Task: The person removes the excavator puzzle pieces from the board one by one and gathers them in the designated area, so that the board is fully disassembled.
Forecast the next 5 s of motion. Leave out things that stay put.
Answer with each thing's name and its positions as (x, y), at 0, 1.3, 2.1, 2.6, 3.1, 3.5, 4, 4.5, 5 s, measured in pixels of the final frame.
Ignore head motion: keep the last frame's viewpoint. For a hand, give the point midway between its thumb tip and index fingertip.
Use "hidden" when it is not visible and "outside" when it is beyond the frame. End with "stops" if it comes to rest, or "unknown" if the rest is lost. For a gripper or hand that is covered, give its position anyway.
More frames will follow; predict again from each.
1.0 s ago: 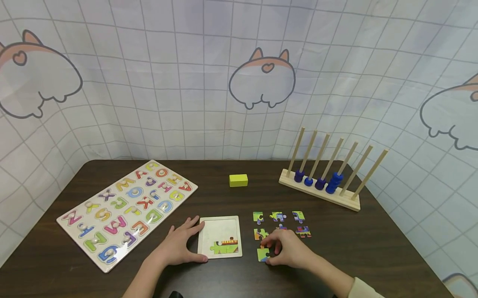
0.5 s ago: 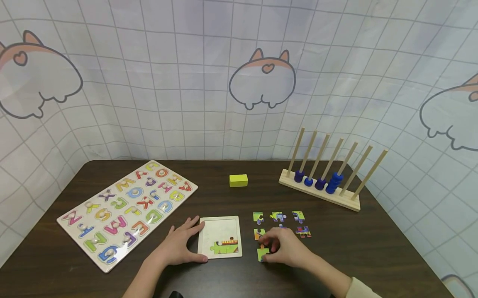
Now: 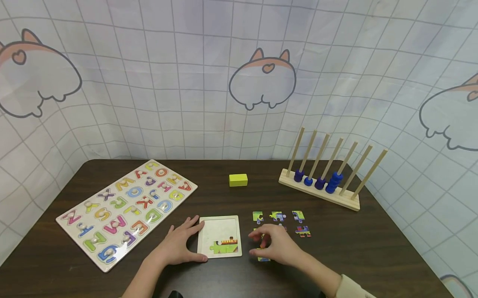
green edge puzzle piece with side tabs: (220, 248) (219, 247) (219, 248) (219, 248) (219, 247) (219, 248) (219, 246) (226, 247) (236, 247)
right hand: (249, 242) (222, 243) (223, 245) (223, 246) (223, 245) (224, 244) (225, 241) (232, 240) (241, 241)

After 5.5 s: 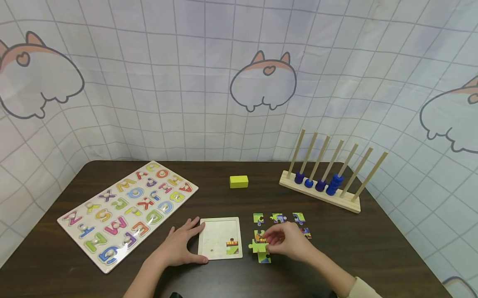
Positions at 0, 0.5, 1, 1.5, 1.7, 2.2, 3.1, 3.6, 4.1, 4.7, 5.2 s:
green edge puzzle piece with side tabs: (258, 247) (274, 247) (286, 252) (289, 254) stops
right hand: (263, 240) (279, 241) (290, 245) (290, 247) (290, 248) (290, 247) (269, 243) (251, 242) (239, 241) (232, 242) (232, 243)

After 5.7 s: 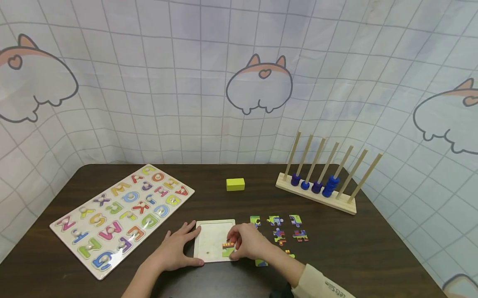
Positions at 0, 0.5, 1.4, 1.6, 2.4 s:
green corner puzzle piece with orange stripe: (229, 249) (234, 248) (268, 247) (275, 246) (300, 251)
right hand: (228, 246) (234, 245) (266, 244) (273, 242) (296, 246)

